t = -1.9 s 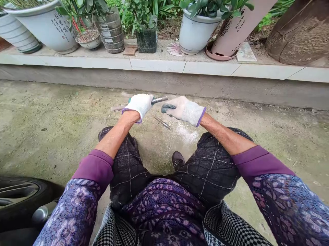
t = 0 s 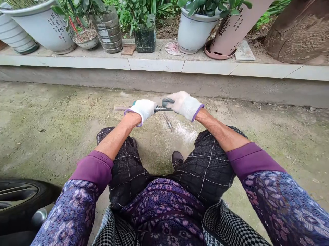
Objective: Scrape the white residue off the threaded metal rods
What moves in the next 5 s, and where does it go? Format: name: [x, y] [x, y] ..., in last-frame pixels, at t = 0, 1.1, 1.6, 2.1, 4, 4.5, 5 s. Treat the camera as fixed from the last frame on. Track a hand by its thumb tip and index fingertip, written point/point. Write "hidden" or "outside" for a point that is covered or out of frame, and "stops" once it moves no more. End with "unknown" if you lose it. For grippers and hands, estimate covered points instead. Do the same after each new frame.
long threaded metal rod: [149, 109] [148, 108] [149, 103] [152, 111] [152, 103] [149, 96] [150, 110]
left hand: [153, 110]/[152, 110] [151, 108]/[151, 110] [157, 103]/[155, 104] [154, 110]/[154, 111] [156, 102]/[156, 102] [156, 103]/[153, 105] [153, 112]/[151, 112]
right hand: [165, 105]/[163, 108] [165, 105]/[163, 107] [164, 106]/[161, 107] [167, 102]/[163, 104] [154, 101]/[161, 102] [164, 101]/[161, 104] [171, 101]/[169, 103]

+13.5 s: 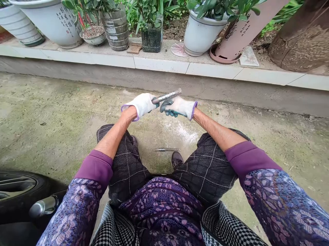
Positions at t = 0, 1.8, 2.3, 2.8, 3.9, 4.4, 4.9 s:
long threaded metal rod: hidden [149, 104] [149, 104] [150, 104] [156, 103] [156, 113] [158, 102]
right hand: [164, 111]/[161, 112] [162, 113]/[159, 113] [169, 102]/[166, 103] unknown

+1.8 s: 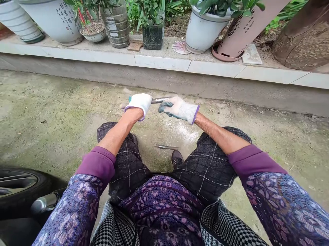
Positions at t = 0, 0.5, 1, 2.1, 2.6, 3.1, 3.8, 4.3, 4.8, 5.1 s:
long threaded metal rod: [149, 103] [150, 102] [150, 102] [157, 102] [156, 112] [158, 100] [163, 80] [172, 84] [173, 81] [175, 82]
right hand: [162, 111]/[160, 112] [169, 100]/[167, 101] unknown

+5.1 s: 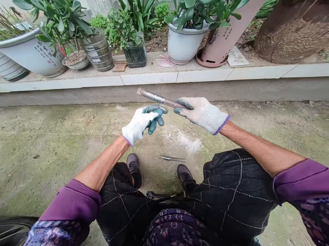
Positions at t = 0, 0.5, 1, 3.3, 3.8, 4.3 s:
long threaded metal rod: [167, 103] [163, 115] [174, 121] [177, 134] [178, 134] [186, 118]
left hand: [163, 112]/[166, 113] [157, 121]/[159, 122] [160, 127]/[162, 129] [166, 135]/[170, 136] [165, 142]/[164, 143] [177, 133]/[180, 133]
right hand: [176, 111]/[177, 111] [173, 123]/[172, 124] [183, 125]/[186, 127] unknown

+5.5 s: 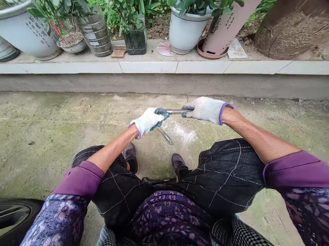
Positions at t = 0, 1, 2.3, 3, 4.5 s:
long threaded metal rod: [177, 111] [170, 101] [177, 104] hidden [177, 109]
left hand: [167, 117]/[168, 119] [165, 103]/[166, 99] [166, 118]/[169, 118] [161, 124]/[163, 125] [164, 119]/[165, 119]
right hand: [184, 115]/[185, 115] [175, 109]/[173, 108] [179, 110]/[180, 109] unknown

